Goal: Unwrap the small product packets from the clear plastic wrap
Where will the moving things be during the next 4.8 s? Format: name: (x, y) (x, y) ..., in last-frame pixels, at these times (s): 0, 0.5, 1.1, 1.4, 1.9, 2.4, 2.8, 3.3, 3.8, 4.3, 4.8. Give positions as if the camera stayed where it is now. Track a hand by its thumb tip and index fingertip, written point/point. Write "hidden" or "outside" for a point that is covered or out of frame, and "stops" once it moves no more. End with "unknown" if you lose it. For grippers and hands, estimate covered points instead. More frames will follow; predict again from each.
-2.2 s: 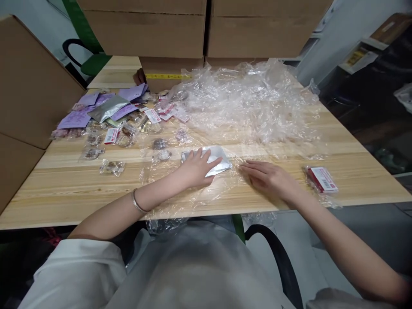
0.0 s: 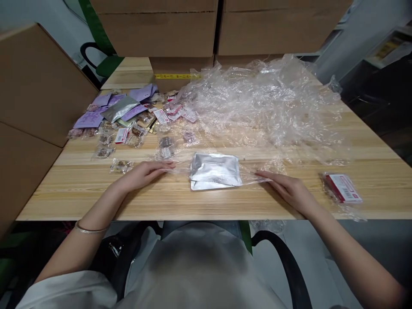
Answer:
silver foil packet with green label: (216, 171) (217, 163) (216, 162) (214, 163) (211, 181) (213, 176) (214, 169) (217, 170) (207, 170) stops
clear plastic wrap sheet: (216, 171) (217, 167) (216, 164) (214, 163) (212, 178) (213, 176) (213, 170) (212, 171) (188, 172) (176, 172) (181, 173)
left hand: (167, 171)/(174, 170) (162, 159)/(161, 161) (161, 158)/(159, 161) (162, 158)/(160, 160) (168, 184)/(175, 168) (161, 168)/(165, 170) (170, 165)/(168, 166) (212, 188)/(220, 173) (223, 191)/(227, 175) (172, 186)/(178, 195) (178, 177)/(181, 177)
right hand: (268, 181)/(257, 176) (273, 158)/(267, 163) (275, 152)/(271, 155) (270, 150)/(270, 155) (266, 181)/(264, 161) (267, 175)/(257, 174) (254, 159)/(257, 164) (255, 202)/(254, 197) (225, 172)/(223, 151) (207, 180)/(201, 167) (205, 177)/(195, 166)

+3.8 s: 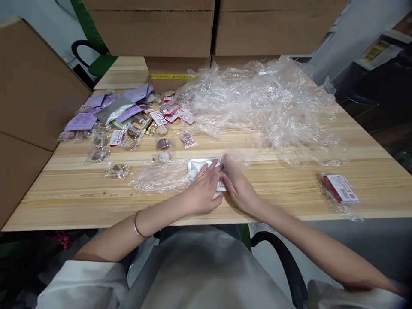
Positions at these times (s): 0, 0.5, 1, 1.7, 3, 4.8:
silver foil packet with green label: (206, 173) (203, 175) (205, 175) (207, 175) (332, 165) (303, 73)
clear plastic wrap sheet: (187, 175) (174, 175) (180, 176) (213, 172) (332, 165) (304, 73)
left hand: (223, 194)/(226, 177) (171, 190)/(177, 200) (177, 181)/(179, 181) (215, 184)/(219, 168) (182, 178)/(184, 171) (189, 170)/(188, 165)
right hand: (224, 175)/(223, 153) (206, 183)/(200, 169) (204, 180)/(193, 169) unknown

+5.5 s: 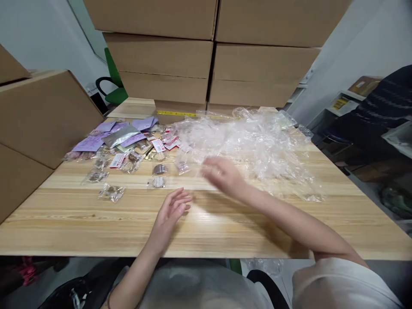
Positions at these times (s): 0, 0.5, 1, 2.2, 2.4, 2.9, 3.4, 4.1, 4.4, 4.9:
purple packet with printed pattern: hidden hidden hidden hidden hidden hidden hidden (183, 175) (202, 210) (189, 214)
purple packet with barcode: hidden hidden hidden hidden hidden hidden hidden (180, 157) (201, 188) (213, 198)
clear plastic wrap sheet: hidden (193, 212) (187, 219) (191, 223) stops
left hand: (183, 202)/(184, 190) (165, 202)/(165, 193) (154, 214)/(154, 198) (128, 151)/(125, 143) (140, 141)/(141, 137) (129, 118)/(135, 109) (150, 131)/(146, 131) (160, 178)/(168, 179) (189, 203)/(194, 206) (181, 203)/(178, 208)
right hand: (209, 166)/(201, 164) (219, 193)/(218, 197) (220, 174)/(226, 182) (195, 204)/(196, 182) (195, 203)/(196, 182) (197, 203)/(195, 180) (197, 201)/(196, 179) (208, 180)/(202, 172) (215, 184)/(200, 190) (213, 177)/(209, 173)

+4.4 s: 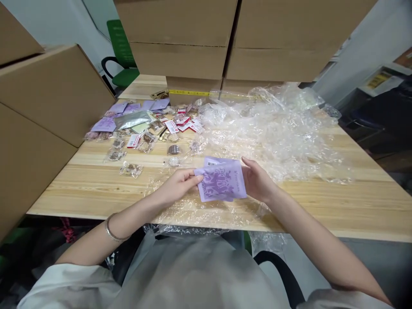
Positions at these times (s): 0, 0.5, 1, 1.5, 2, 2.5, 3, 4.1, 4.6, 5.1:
purple packet with printed pattern: (222, 184) (206, 189) (194, 189) (194, 189) (194, 189) (196, 188) (200, 192) hidden hidden hidden
purple packet with barcode: (221, 163) (231, 175) (212, 188) (212, 188) (212, 188) (216, 188) (215, 184) (216, 178) (210, 190) (213, 188)
clear plastic wrap sheet: (203, 208) (203, 208) (203, 208) (203, 202) (203, 201) (204, 192) (206, 183) (210, 179) (210, 187) (213, 185)
left hand: (208, 178)/(212, 181) (197, 180)/(194, 185) (159, 187)/(167, 185) (157, 218)/(170, 204) (158, 204)/(166, 196) (206, 228)/(208, 216) (171, 197)/(171, 200) (216, 206)/(223, 191) (179, 194)/(201, 184) (154, 186)/(160, 190)
right hand: (235, 160)/(218, 167) (230, 155)/(225, 152) (259, 188)/(242, 183) (252, 200)/(244, 199) (250, 204)/(240, 192) (236, 209)/(229, 209) (238, 181)/(241, 195) (224, 186)/(224, 164) (243, 202)/(228, 185) (269, 195)/(260, 198)

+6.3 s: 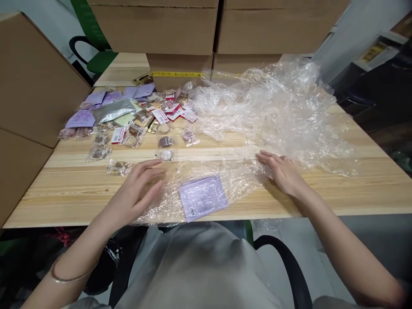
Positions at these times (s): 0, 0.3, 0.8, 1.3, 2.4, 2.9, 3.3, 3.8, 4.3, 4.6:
purple packet with barcode: (203, 197) (203, 197) (195, 186) (196, 184) (199, 171) (195, 172) (187, 175) (193, 172) (196, 170) (196, 170)
clear plastic wrap sheet: (206, 189) (204, 188) (199, 181) (198, 179) (199, 172) (188, 172) (161, 174) (162, 172) (196, 166) (196, 167)
left hand: (158, 183)/(165, 171) (181, 176)/(174, 174) (162, 163)/(153, 165) (161, 206)/(176, 184) (194, 190)/(198, 168) (212, 194)/(208, 169) (172, 188)/(178, 185) (163, 194)/(156, 185) (201, 192)/(202, 172) (197, 196)/(198, 181)
right hand: (268, 159)/(256, 157) (238, 158)/(236, 149) (257, 150)/(260, 151) (238, 189)/(221, 174) (238, 190)/(240, 190) (213, 166)/(211, 146) (191, 186)/(181, 169) (190, 179)/(179, 171) (206, 160)/(199, 151) (197, 182)/(184, 166)

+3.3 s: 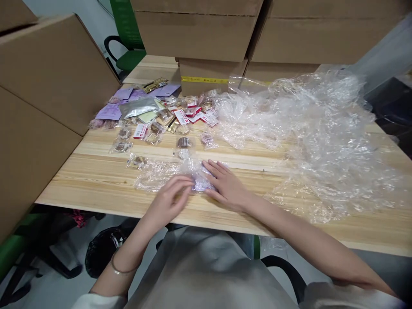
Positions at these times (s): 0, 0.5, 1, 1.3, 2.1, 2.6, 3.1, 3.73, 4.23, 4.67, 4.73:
purple packet with barcode: (206, 179) (212, 176) (215, 175) (216, 175) (217, 175) (289, 174) outside outside stops
clear plastic wrap sheet: (183, 175) (182, 172) (218, 172) (218, 173) (218, 175) (290, 175) outside outside stops
clear plastic wrap sheet: hidden hidden (328, 190) (328, 190) (328, 190) (328, 190) (311, 189) (260, 206) (250, 182) (259, 178) (253, 192)
left hand: (189, 190)/(195, 187) (178, 194)/(170, 183) (216, 197)/(219, 177) (211, 201)/(213, 186) (202, 194)/(212, 178) (234, 167)/(237, 151) (256, 186)/(254, 193) (239, 171)/(225, 164) (165, 130)/(159, 129) unknown
right hand: (206, 189)/(197, 171) (206, 182)/(195, 173) (225, 166)/(217, 155) (214, 187)/(204, 169) (216, 203)/(220, 170) (287, 193)/(279, 184) outside (256, 240)/(246, 188) (334, 171)/(316, 171) outside/(387, 175) (373, 136)/(350, 156)

